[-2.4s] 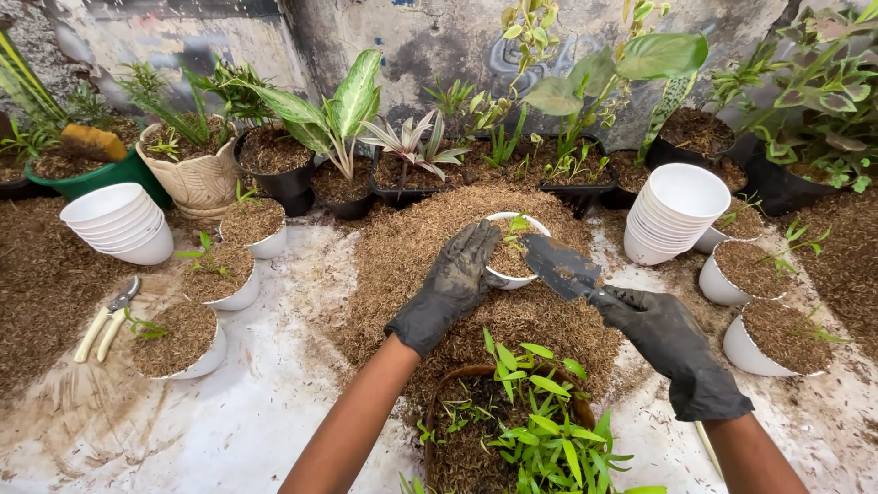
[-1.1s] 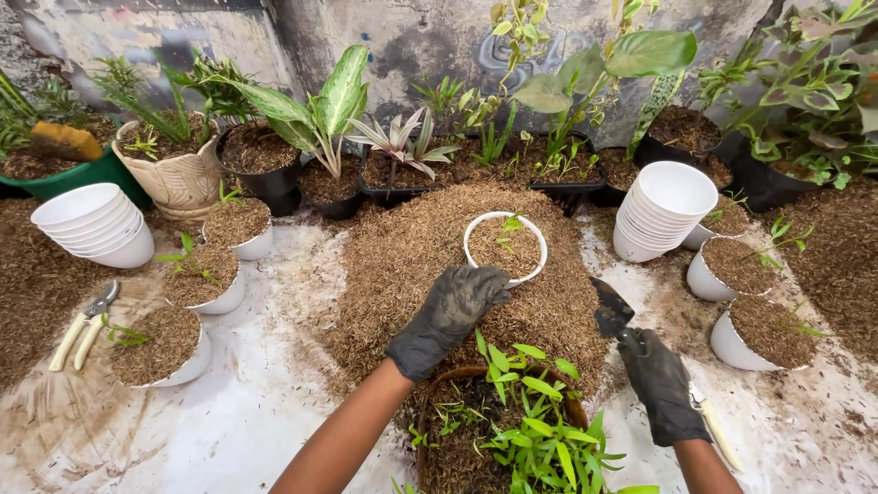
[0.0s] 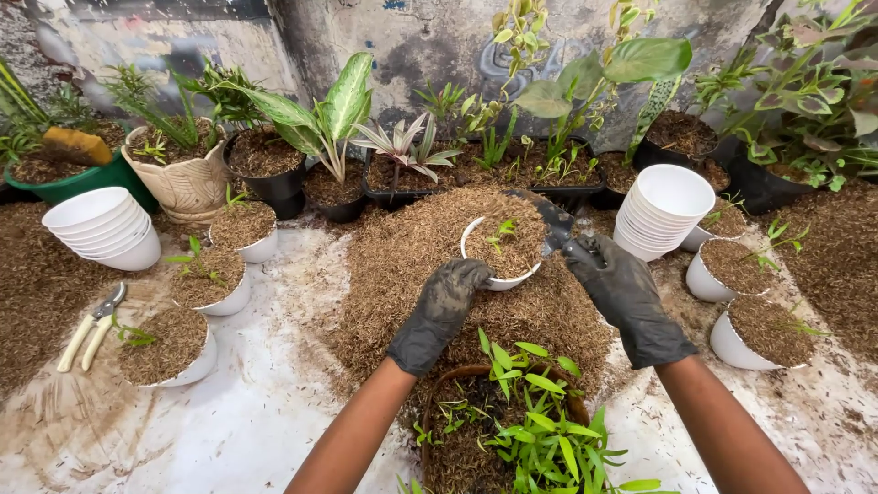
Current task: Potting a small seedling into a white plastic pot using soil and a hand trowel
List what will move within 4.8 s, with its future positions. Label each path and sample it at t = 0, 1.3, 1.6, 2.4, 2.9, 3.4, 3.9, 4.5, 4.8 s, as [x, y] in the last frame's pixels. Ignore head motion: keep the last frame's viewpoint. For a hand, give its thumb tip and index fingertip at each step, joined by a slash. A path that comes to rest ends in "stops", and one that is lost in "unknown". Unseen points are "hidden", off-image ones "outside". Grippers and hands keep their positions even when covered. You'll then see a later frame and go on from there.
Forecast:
black hand trowel: [560, 231] [542, 236] [540, 238] [553, 258] [555, 259] [557, 258] [555, 259] [638, 314] [611, 322]
left hand: [481, 276]/[484, 275] [483, 274]/[488, 272] [489, 278]/[489, 274] [494, 282]/[486, 263] [507, 285]/[490, 242] [500, 291]/[494, 236] [504, 290]/[499, 233] [483, 275]/[482, 257] [502, 280]/[493, 274]
right hand: [565, 258]/[578, 251] [568, 262]/[574, 257] [568, 263]/[573, 262] [571, 292]/[578, 287] [574, 295]/[579, 287] [573, 292]/[581, 290] [571, 296]/[577, 289] [650, 328]/[658, 356] [617, 341]/[632, 353]

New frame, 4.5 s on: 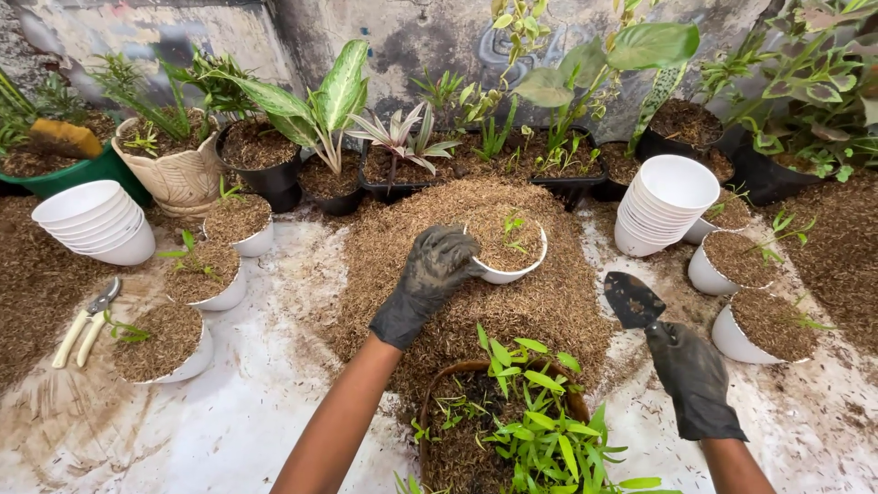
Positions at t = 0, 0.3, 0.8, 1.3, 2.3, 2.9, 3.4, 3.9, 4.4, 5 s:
black hand trowel: [638, 307] [610, 316] [621, 299] [575, 245] [555, 237] [554, 240] [561, 255] [534, 220] [535, 223] [559, 240]
left hand: [480, 269]/[480, 250] [500, 274]/[491, 267] [490, 273]/[489, 265] [506, 278]/[492, 276] [503, 281]/[490, 277] [506, 281]/[493, 279] [520, 280]/[500, 280] [512, 280]/[502, 276] [507, 279]/[496, 278] [499, 279]/[488, 275]
right hand: [650, 322]/[658, 350] [617, 335]/[632, 347] [629, 322]/[636, 336] [579, 279]/[590, 278] [586, 271]/[589, 257] [584, 274]/[589, 264] [586, 287]/[589, 283] [570, 240]/[571, 236] [571, 241]/[575, 240] [587, 269]/[594, 268]

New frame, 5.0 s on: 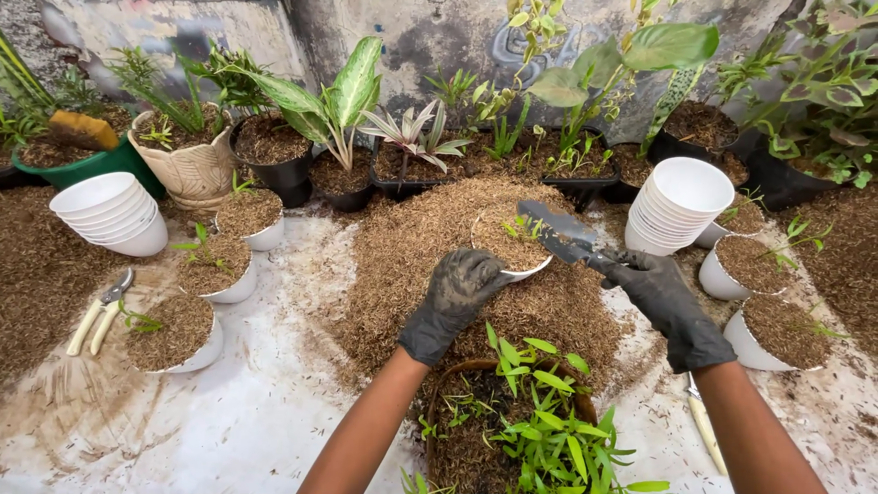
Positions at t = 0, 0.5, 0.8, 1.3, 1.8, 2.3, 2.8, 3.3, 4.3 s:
black hand trowel: [568, 239] [575, 244] [629, 283] [618, 303] [588, 250] [592, 247] [569, 278] [632, 228] [621, 266]
left hand: [507, 276]/[496, 273] [514, 279]/[500, 262] [488, 265]/[485, 259] [500, 282]/[504, 273] [501, 279]/[503, 273] [506, 278]/[500, 266] [501, 275]/[499, 258] [500, 271]/[500, 258] [500, 282]/[499, 261]
right hand: [596, 268]/[603, 267] [606, 281]/[611, 273] [637, 310]/[648, 312] [626, 326]/[635, 330] [597, 288]/[608, 284] [603, 286]/[611, 288] [590, 313]/[594, 340] [624, 288]/[607, 281] [573, 247]/[555, 250]

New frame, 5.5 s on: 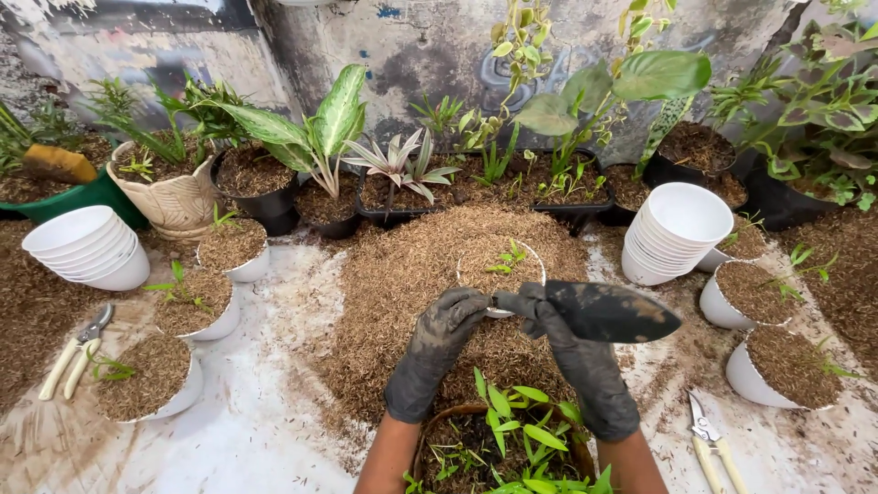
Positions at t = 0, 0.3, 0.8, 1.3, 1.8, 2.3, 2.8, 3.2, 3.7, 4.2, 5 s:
black hand trowel: [587, 310] [601, 311] [593, 312] [604, 312] [623, 311] [609, 321] [603, 317] [622, 315] stops
right hand: [529, 299]/[517, 304] [538, 305]/[527, 303] [537, 304]/[533, 294] [552, 297]/[547, 289] [563, 295]/[557, 287] [554, 306]/[551, 297] [562, 305]/[555, 299] [570, 299]/[563, 291] [564, 297]/[558, 290] [569, 288]/[553, 297] [571, 293]/[558, 297]

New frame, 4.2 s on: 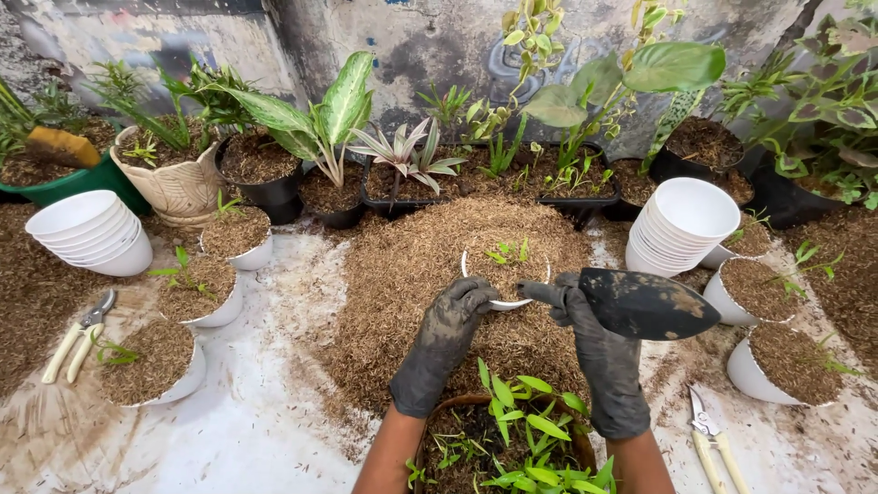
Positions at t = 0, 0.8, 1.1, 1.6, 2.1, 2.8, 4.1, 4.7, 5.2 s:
left hand: [484, 298]/[487, 290] [485, 304]/[493, 297] [493, 313]/[499, 306] [485, 314]/[503, 299] [480, 307]/[492, 293] [475, 311]/[497, 288] [495, 298]/[501, 299] [489, 318]/[494, 293] [492, 308]/[503, 297]
right hand: [573, 278]/[556, 287] [574, 283]/[561, 287] [576, 290]/[567, 286] [564, 292]/[569, 276] [573, 293]/[574, 279] [554, 292]/[554, 278] [573, 297]/[585, 272] [568, 298]/[578, 289] [577, 285]/[572, 279]

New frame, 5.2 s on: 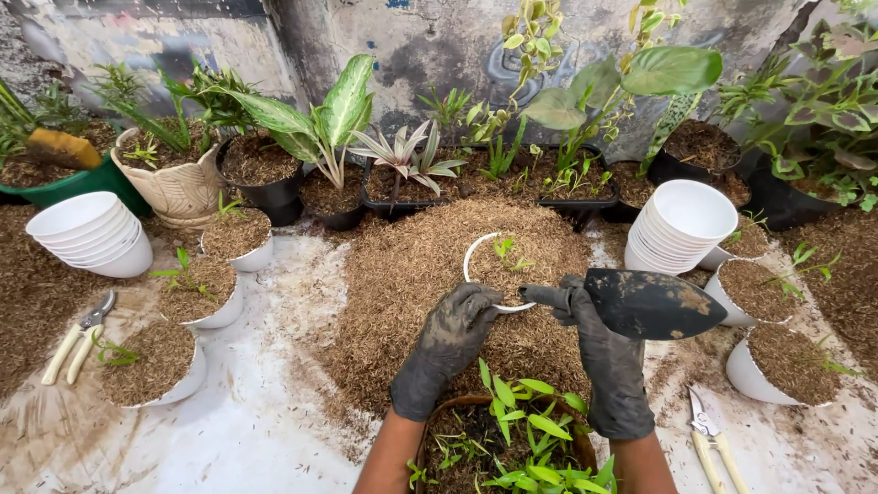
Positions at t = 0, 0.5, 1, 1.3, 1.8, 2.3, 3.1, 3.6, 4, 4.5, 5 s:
black hand trowel: [624, 302] [609, 308] [625, 305] [616, 310] [616, 309] [601, 311] [607, 312] [615, 311] [608, 312] [619, 310] [629, 317]
left hand: [492, 310]/[503, 299] [493, 317]/[499, 298] [486, 301]/[488, 303] [481, 302]/[487, 304] [478, 311]/[499, 294] [488, 315]/[490, 297] [485, 317]/[496, 299] [501, 323]/[508, 318] [458, 325]/[499, 300] [490, 313]/[496, 308] [478, 316]/[498, 304]
right hand: [576, 288]/[571, 281] [562, 293]/[561, 284] [578, 285]/[570, 285] [577, 294]/[566, 290] [567, 294]/[560, 286] [565, 301]/[544, 294] [558, 299]/[561, 285] [559, 297]/[558, 285] [564, 300]/[558, 293] [569, 291]/[568, 282] [574, 301]/[571, 292]

